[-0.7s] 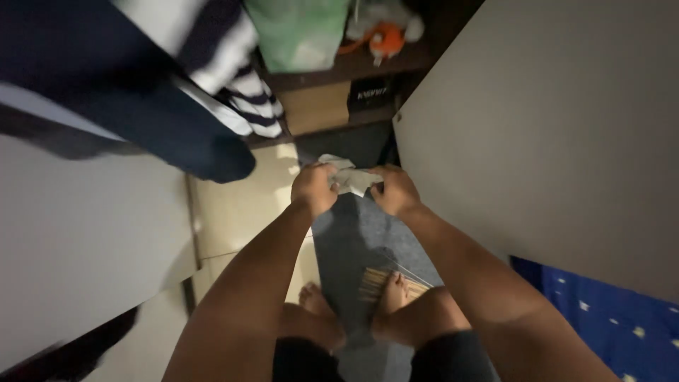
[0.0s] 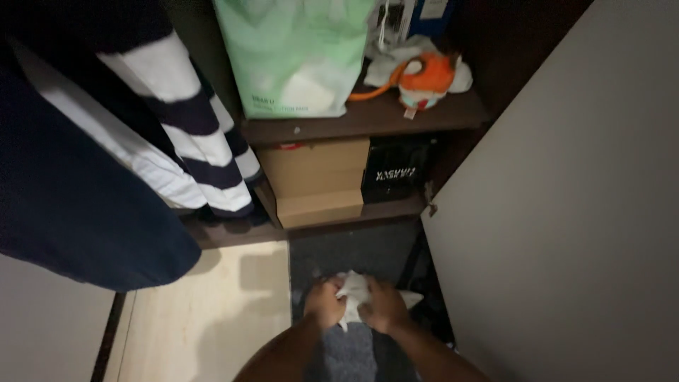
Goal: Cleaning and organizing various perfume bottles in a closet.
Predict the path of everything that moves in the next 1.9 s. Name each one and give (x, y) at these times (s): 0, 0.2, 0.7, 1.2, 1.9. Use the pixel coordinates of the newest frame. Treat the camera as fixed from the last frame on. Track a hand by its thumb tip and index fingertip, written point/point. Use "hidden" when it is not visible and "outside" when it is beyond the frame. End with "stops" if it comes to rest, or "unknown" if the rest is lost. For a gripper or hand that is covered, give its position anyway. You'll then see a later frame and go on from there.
off-white cloth: (354, 297) (360, 281) (395, 180) (425, 195) hidden
left hand: (344, 294)/(337, 279) (352, 271)/(354, 262) (365, 165)/(373, 163) (409, 160)/(409, 140) unknown
right hand: (364, 305)/(366, 274) (360, 298)/(369, 274) (418, 171)/(416, 171) (461, 192)/(442, 172) unknown

